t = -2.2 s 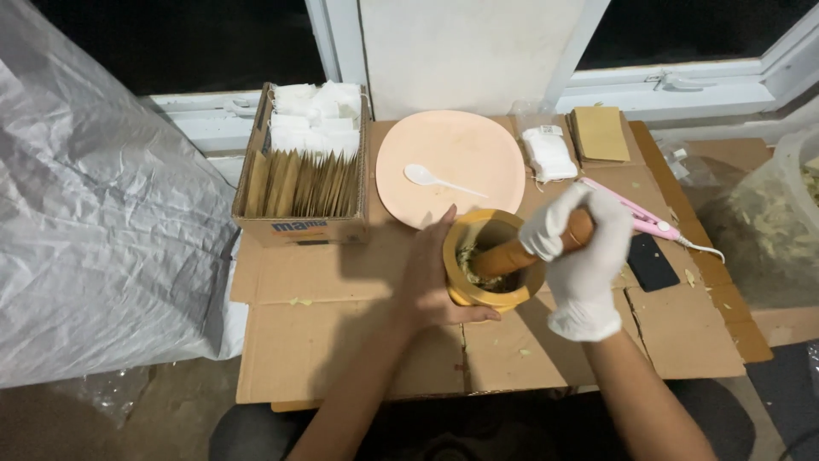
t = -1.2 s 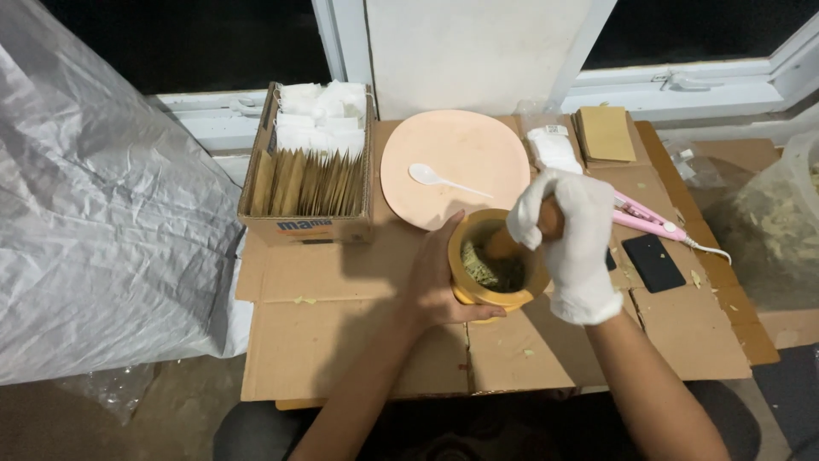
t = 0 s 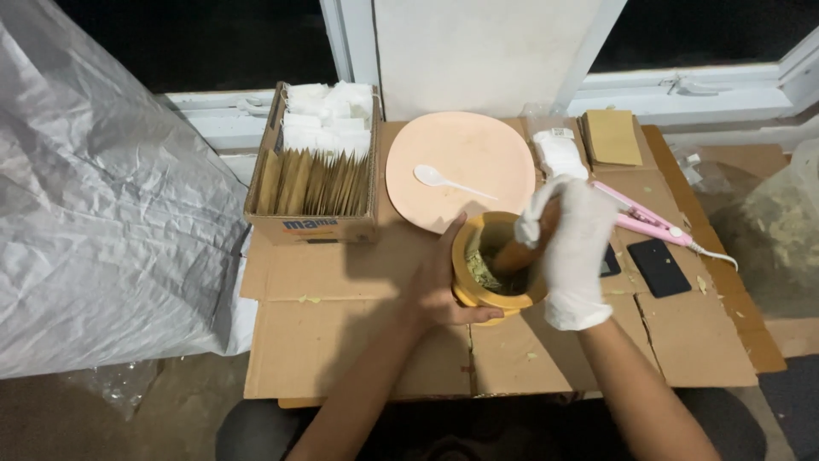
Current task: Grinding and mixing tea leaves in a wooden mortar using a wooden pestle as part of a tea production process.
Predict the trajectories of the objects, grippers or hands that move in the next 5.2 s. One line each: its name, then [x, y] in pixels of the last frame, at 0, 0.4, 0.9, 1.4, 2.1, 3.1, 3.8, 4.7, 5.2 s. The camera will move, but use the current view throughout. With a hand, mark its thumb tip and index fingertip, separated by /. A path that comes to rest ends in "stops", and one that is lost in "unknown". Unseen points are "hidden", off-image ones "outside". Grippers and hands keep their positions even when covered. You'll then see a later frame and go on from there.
wooden pestle: [529, 239] [507, 233] [531, 253] [586, 287] [536, 260] [513, 238] [516, 248] [500, 235] [498, 235]
left hand: [497, 316]/[460, 210] [496, 317]/[457, 212] [505, 327]/[461, 212] [502, 316]/[478, 226] [495, 316]/[480, 232] [507, 306]/[484, 223] [507, 314]/[477, 224] [504, 313]/[482, 225] [500, 313]/[492, 228]
right hand: [530, 176]/[507, 221] [532, 168]/[511, 203] [526, 245]/[546, 225] [618, 282]/[631, 276] [537, 239]/[545, 235] [517, 191]/[516, 233] [515, 205]/[520, 255] [480, 214]/[501, 246] [484, 173]/[493, 214]

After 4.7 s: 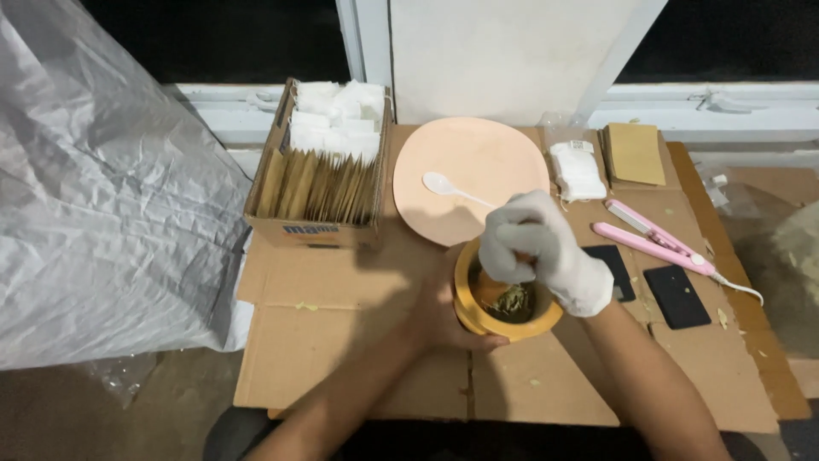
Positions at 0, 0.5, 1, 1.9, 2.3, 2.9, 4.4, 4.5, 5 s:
wooden pestle: [508, 266] [506, 264] [518, 261] [519, 264] [529, 257] [517, 259] stops
left hand: [507, 347]/[490, 250] [503, 347]/[500, 254] [507, 352]/[504, 245] [496, 348]/[473, 237] [499, 346]/[470, 233] [503, 354]/[486, 249] [504, 352]/[487, 244] [503, 350]/[476, 241] [504, 350]/[479, 236]
right hand: [488, 242]/[508, 278] [496, 196]/[503, 241] [500, 224]/[510, 267] [503, 241]/[511, 283] [530, 215]/[541, 261] [531, 199]/[530, 251] [534, 209]/[534, 250] stops

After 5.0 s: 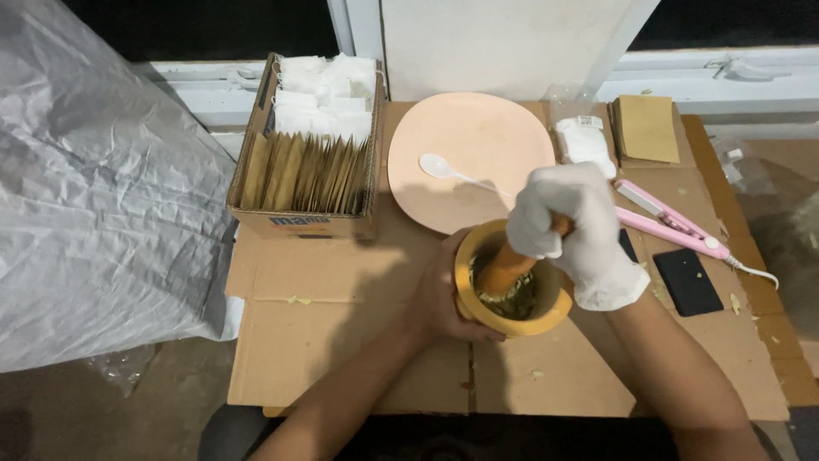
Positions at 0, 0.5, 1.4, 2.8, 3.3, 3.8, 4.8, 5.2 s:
yellow wooden mortar: [511, 280] [512, 281] [503, 269] stops
left hand: [508, 346]/[480, 223] [509, 345]/[480, 223] [506, 333]/[465, 220] [526, 310]/[459, 216] [506, 329]/[455, 221] stops
right hand: [544, 191]/[546, 240] [515, 220]/[530, 263] [516, 227]/[530, 269] [506, 249]/[525, 285] [528, 218]/[536, 259] [527, 216]/[534, 257] [517, 222]/[523, 261] [530, 200]/[525, 241]

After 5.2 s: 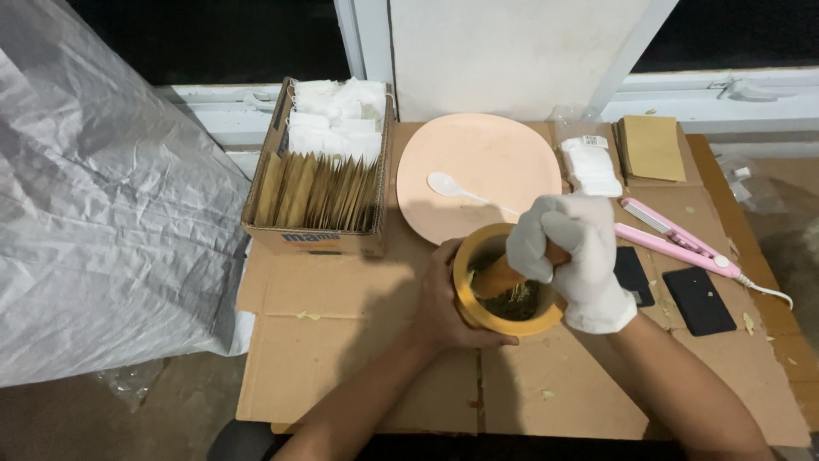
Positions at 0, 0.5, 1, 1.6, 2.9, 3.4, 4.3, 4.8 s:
wooden pestle: [522, 265] [516, 270] [520, 274] [530, 263] [522, 265] [541, 258] [549, 261] [555, 270]
left hand: [511, 343]/[464, 235] [520, 343]/[475, 239] [520, 343]/[470, 231] [516, 343]/[479, 227] [512, 340]/[476, 227] [512, 343]/[476, 229] [508, 339]/[477, 227] [508, 339]/[469, 224]
right hand: [536, 217]/[531, 258] [531, 225]/[528, 270] [525, 232]/[525, 272] [545, 224]/[551, 269] [531, 240]/[536, 274] [557, 239]/[561, 266] [568, 206]/[568, 268] [564, 223]/[567, 269]

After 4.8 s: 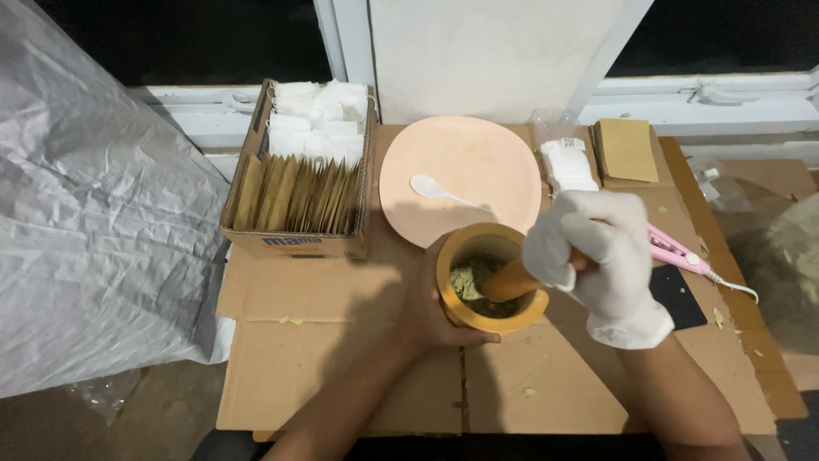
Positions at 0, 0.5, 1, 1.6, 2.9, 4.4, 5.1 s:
wooden pestle: [536, 271] [529, 275] [503, 275] [528, 261] [503, 260] [517, 267] [508, 272]
left hand: [492, 341]/[453, 227] [496, 342]/[454, 228] [499, 345]/[458, 228] [490, 342]/[450, 231] [492, 334]/[450, 229] [512, 340]/[461, 225] [516, 336]/[461, 224]
right hand: [544, 225]/[547, 270] [536, 208]/[533, 265] [496, 224]/[507, 265] [581, 182]/[559, 226] [517, 221]/[523, 264] [534, 207]/[529, 245] [514, 222]/[513, 261]

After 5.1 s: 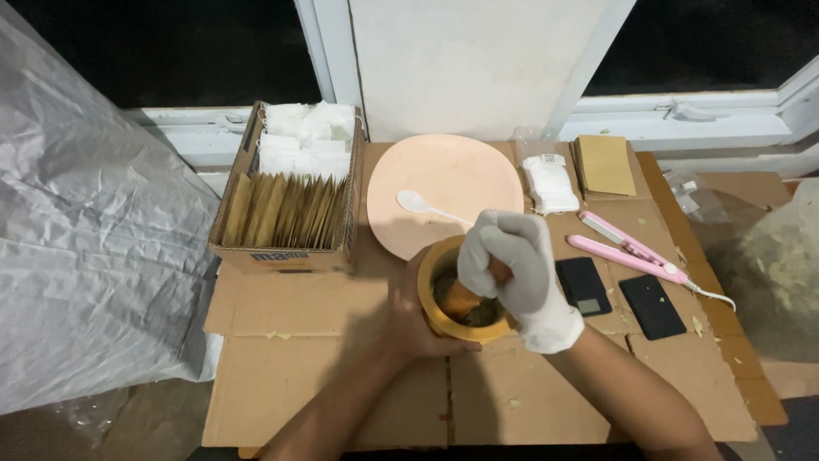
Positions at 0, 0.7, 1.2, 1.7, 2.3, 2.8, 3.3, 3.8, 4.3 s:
left hand: [492, 346]/[438, 237] [484, 348]/[432, 244] [485, 349]/[434, 239] [472, 350]/[433, 245] [480, 349]/[435, 242] [479, 349]/[432, 239] [481, 350]/[432, 240] [485, 350]/[440, 253] [476, 354]/[438, 246]
right hand: [483, 235]/[483, 272] [503, 225]/[503, 261] [469, 245]/[481, 287] [481, 237]/[488, 278] [461, 247]/[473, 284] [460, 251]/[473, 286] [471, 249]/[476, 286] [479, 251]/[480, 286] [498, 232]/[496, 265]

